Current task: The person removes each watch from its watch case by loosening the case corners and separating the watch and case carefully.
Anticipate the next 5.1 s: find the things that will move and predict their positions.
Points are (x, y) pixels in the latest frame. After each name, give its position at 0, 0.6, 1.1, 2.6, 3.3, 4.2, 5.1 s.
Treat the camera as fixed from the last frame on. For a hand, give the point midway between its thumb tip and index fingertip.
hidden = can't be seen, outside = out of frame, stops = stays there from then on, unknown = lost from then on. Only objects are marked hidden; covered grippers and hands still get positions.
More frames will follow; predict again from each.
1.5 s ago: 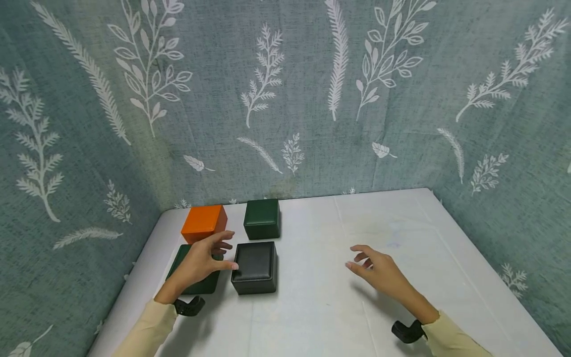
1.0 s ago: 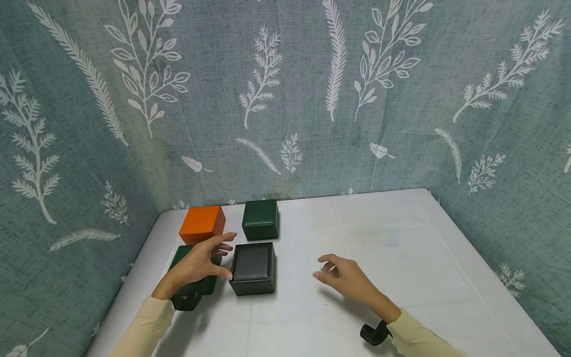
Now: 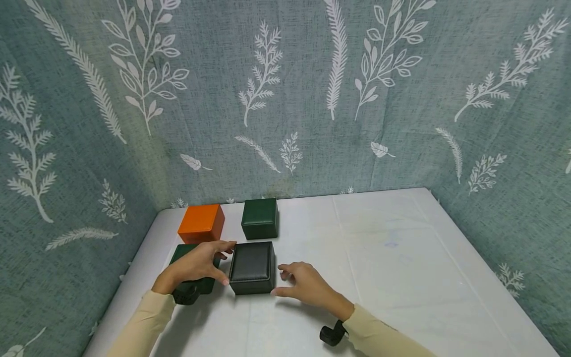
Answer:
black watch box: (252, 268) (253, 268) (261, 266) (336, 267) stops
left hand: (228, 260) (229, 261) (239, 260) (310, 260) (309, 261) (310, 268) (310, 269)
right hand: (268, 279) (260, 279) (269, 276) (343, 276) (346, 275) (344, 261) (342, 260)

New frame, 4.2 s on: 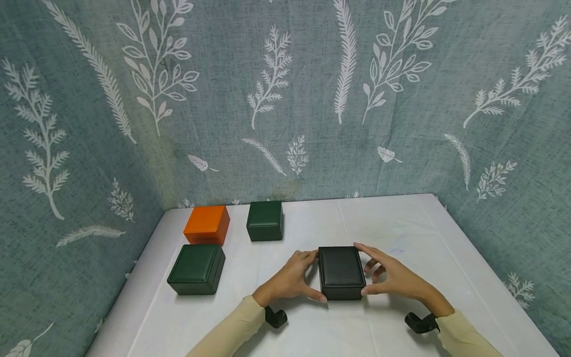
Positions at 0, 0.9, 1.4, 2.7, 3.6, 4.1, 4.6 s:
right hand: (350, 265) (348, 265) (348, 260) (347, 246) (357, 239) (348, 235) (352, 245)

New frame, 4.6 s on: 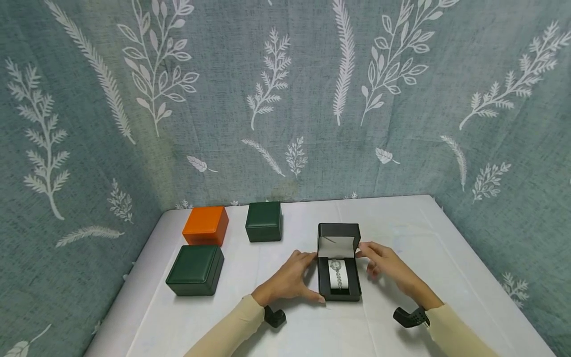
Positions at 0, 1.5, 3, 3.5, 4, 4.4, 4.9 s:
left hand: (313, 274) (313, 269) (325, 272) stops
right hand: (350, 245) (346, 271) stops

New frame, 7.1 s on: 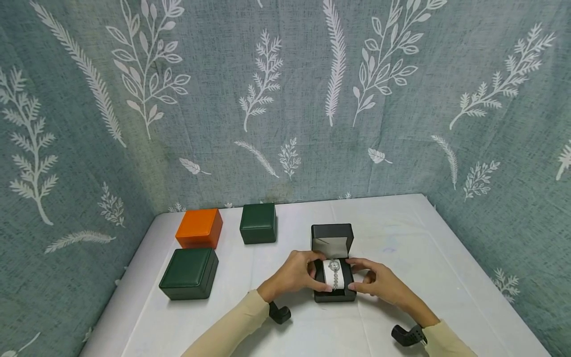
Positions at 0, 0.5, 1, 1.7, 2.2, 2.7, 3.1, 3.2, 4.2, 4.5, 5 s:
silver wristwatch: (335, 271) (336, 268) (339, 269) (338, 266) (340, 264) (337, 265) (339, 266) (339, 266) (343, 264) stops
right hand: (341, 271) (337, 270) (331, 271) (330, 267) (328, 265) (328, 265) (329, 265) (329, 265) (334, 265) stops

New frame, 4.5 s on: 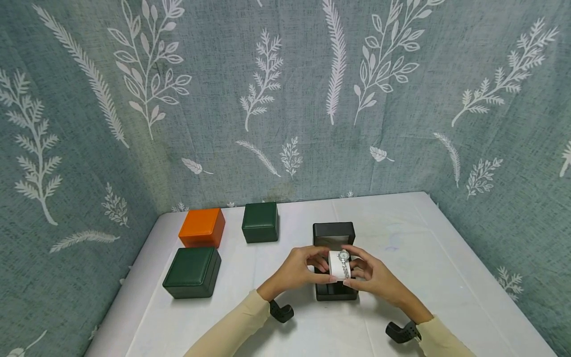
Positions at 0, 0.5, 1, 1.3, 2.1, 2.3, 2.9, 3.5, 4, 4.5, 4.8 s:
silver wristwatch: (344, 261) (346, 259) (350, 259) (351, 268) (350, 269) (351, 270) (353, 266) (363, 265) (382, 260) (389, 267) (388, 267)
right hand: (336, 262) (338, 260) (342, 260) (342, 262) (341, 266) (339, 267) (343, 264) (353, 262) (373, 255) (379, 262) (379, 263)

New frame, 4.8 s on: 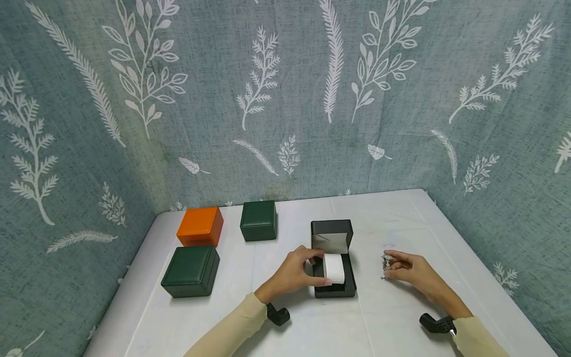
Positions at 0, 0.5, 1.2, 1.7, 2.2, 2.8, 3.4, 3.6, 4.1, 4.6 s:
right hand: (377, 261) (375, 260) (369, 258) (350, 266) (341, 270) (340, 270) unknown

